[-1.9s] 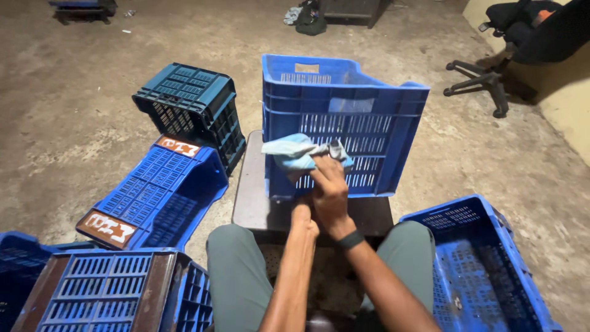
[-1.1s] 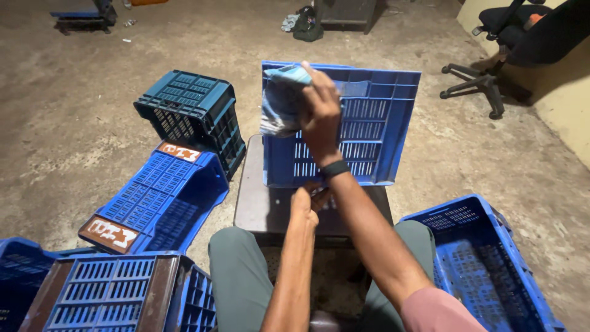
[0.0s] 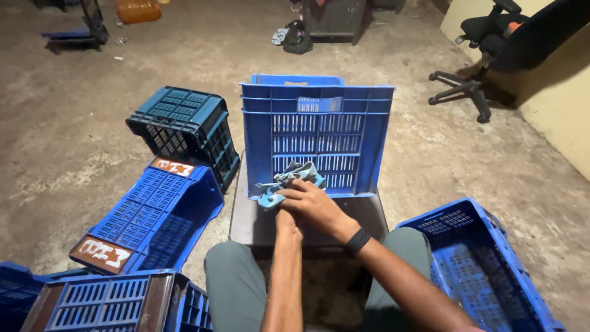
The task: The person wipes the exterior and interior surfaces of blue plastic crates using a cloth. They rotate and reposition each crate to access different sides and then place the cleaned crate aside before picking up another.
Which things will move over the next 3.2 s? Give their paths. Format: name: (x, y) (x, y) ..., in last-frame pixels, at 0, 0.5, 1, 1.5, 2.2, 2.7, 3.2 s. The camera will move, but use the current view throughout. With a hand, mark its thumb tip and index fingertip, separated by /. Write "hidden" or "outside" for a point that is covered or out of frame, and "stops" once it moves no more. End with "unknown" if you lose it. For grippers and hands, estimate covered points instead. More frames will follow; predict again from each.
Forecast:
light blue cloth: (288, 183) (349, 111) (355, 173) (360, 147) (358, 114) (266, 144) (354, 194)
left hand: (290, 193)/(297, 186) (298, 202)/(298, 201) (298, 203)/(300, 203) (298, 205)/(299, 206) (297, 200)/(299, 201) (297, 202)/(301, 201) (298, 208)/(301, 208)
right hand: (295, 209)/(285, 204) (364, 119)/(363, 110) (369, 191)/(366, 181) (381, 162)/(378, 154) (376, 128)/(381, 116) (255, 171)/(246, 162) (347, 212)/(344, 204)

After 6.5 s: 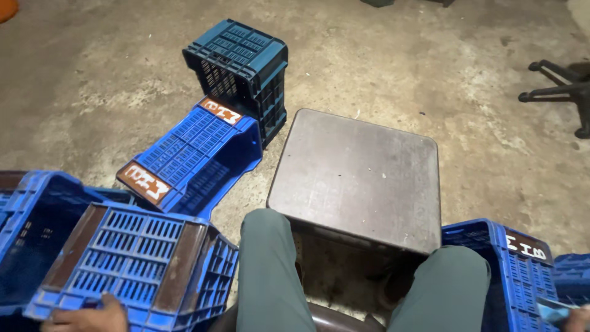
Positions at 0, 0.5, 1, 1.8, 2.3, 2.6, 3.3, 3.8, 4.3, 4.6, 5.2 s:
light blue cloth: (555, 312) (547, 316) (523, 294) (434, 268) (379, 182) (453, 190) (480, 252) (543, 229) (521, 174) (407, 161) (506, 168)
dusty blue crate with brown corners: (134, 267) (128, 287) (86, 279) (41, 202) (208, 209) (384, 149) (410, 164) (402, 160) (430, 171) (452, 184) (417, 177)
left hand: (98, 302)/(54, 317) (100, 295)/(116, 285) (26, 321)/(29, 322) outside (85, 165)/(100, 133) (170, 149)/(190, 119) (275, 144)/(288, 151) (269, 123)/(288, 129) (318, 133)/(302, 111) (327, 143)/(318, 121) (313, 132)/(309, 117)
right hand: (556, 290)/(554, 301) (543, 286)/(542, 296) (530, 284)/(530, 292) (433, 247)/(436, 250) (436, 133)/(392, 127) (525, 155)/(460, 136) (529, 228)/(502, 225) outside (477, 172)/(493, 162) (371, 177)/(380, 158) (509, 184)/(523, 172)

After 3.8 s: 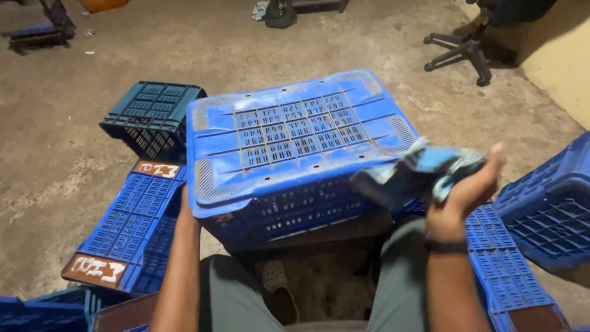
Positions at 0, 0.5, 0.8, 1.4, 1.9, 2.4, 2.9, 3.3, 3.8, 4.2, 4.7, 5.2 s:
light blue cloth: (419, 173) (388, 137) (295, 157) (383, 135) (394, 158) (292, 170) (377, 157) (328, 166) (231, 174) (307, 121) (177, 141) (254, 102)
dusty blue crate with brown corners: (300, 157) (297, 158) (303, 159) (293, 157) (302, 165) (309, 166) (301, 165) (304, 164) (302, 167) (300, 169) (296, 165) (305, 164)
left hand: (188, 163)/(210, 162) (221, 158)/(203, 144) (230, 164)/(218, 148) (214, 159)/(208, 147) (212, 153)/(194, 135) (204, 154)/(196, 144) (205, 155)/(196, 143) (202, 156)/(196, 147) (187, 154)/(194, 152) (191, 158)/(194, 152) (181, 157)/(173, 153) (201, 162)/(186, 158)
right hand: (488, 149)/(465, 154) (358, 146)/(368, 134) (271, 181)/(273, 162) (388, 147)/(396, 134) (396, 171)/(404, 161) (267, 187)/(269, 171) (358, 173)/(362, 157) (299, 179)/(305, 167) (242, 189)/(217, 182) (321, 136)/(312, 121) (192, 157)/(176, 152) (280, 114)/(266, 104)

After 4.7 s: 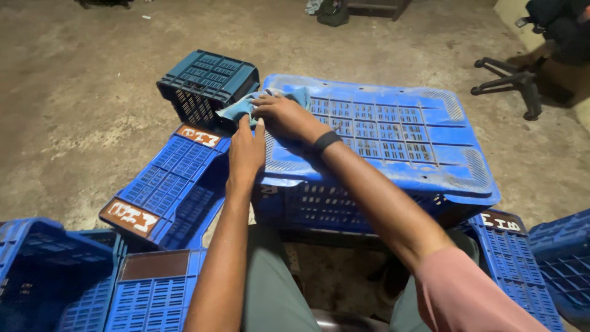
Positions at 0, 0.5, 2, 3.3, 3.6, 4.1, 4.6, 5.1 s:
light blue cloth: (258, 104) (331, 82) (274, 135) (250, 102) (269, 84) (273, 128) (387, 156) (424, 150)
dusty blue crate with brown corners: (369, 149) (376, 151) (379, 150) (379, 150) (379, 150) (379, 150) (382, 153) (384, 155)
left hand: (261, 120)/(250, 115) (277, 129)/(261, 123) (211, 122)/(241, 112) (218, 119)/(230, 114) (217, 119)/(229, 114) (201, 127)/(230, 119) (262, 112)/(253, 115) (309, 136)/(307, 121)
right hand: (267, 123)/(254, 115) (353, 98)/(341, 86) (269, 171)/(248, 151) (271, 122)/(264, 118) (271, 84)/(270, 81) (269, 165)/(252, 158) (402, 197)/(372, 177) (403, 175)/(400, 152)

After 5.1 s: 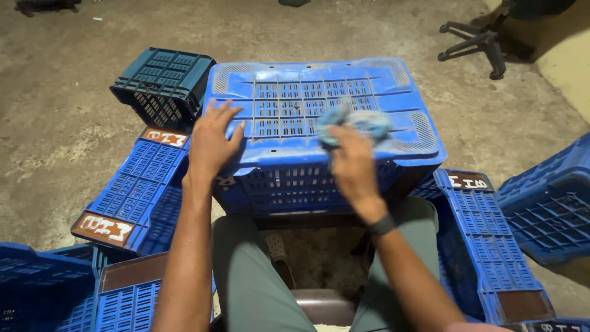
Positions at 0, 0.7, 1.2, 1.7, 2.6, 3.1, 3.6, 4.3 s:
light blue cloth: (352, 124) (403, 110) (296, 110) (395, 106) (387, 107) (377, 62) (403, 92) (363, 56)
dusty blue crate with brown corners: (318, 134) (306, 133) (315, 130) (310, 130) (308, 122) (315, 129) (313, 125) (307, 129)
left hand: (243, 125)/(239, 110) (267, 119)/(259, 104) (260, 113)/(254, 100) (257, 110)/(252, 99) (266, 119)/(254, 95) (263, 114)/(256, 100) (257, 108)/(254, 103) (260, 111)/(256, 110)
right hand: (337, 151)/(330, 129) (405, 132)/(401, 116) (287, 138)/(277, 123) (417, 130)/(402, 109) (422, 127)/(402, 110) (408, 76)/(391, 61) (430, 117)/(416, 100) (374, 59)/(373, 57)

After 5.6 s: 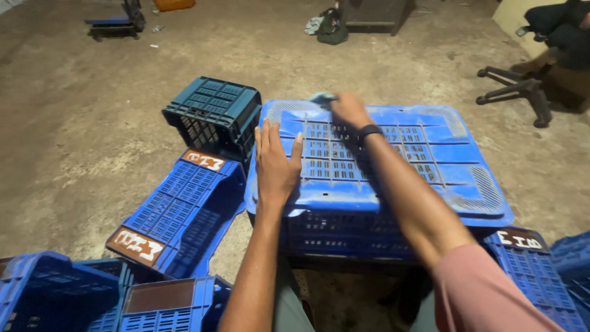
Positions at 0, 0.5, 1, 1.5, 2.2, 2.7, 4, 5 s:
light blue cloth: (323, 99) (292, 99) (390, 109) (331, 168) (330, 164) (391, 160) (420, 130) (266, 117)
left hand: (300, 137)/(279, 125) (296, 134)/(272, 120) (301, 140)/(280, 130) (296, 140)/(284, 133) (296, 144)/(289, 137) (298, 143)/(290, 140) (289, 144)/(285, 137) (307, 142)/(289, 122)
right hand: (334, 103)/(333, 101) (311, 106)/(304, 95) (389, 127)/(384, 124) (340, 197)/(327, 173) (347, 189)/(336, 176) (379, 180)/(376, 168) (410, 142)/(406, 128) (286, 137)/(269, 123)

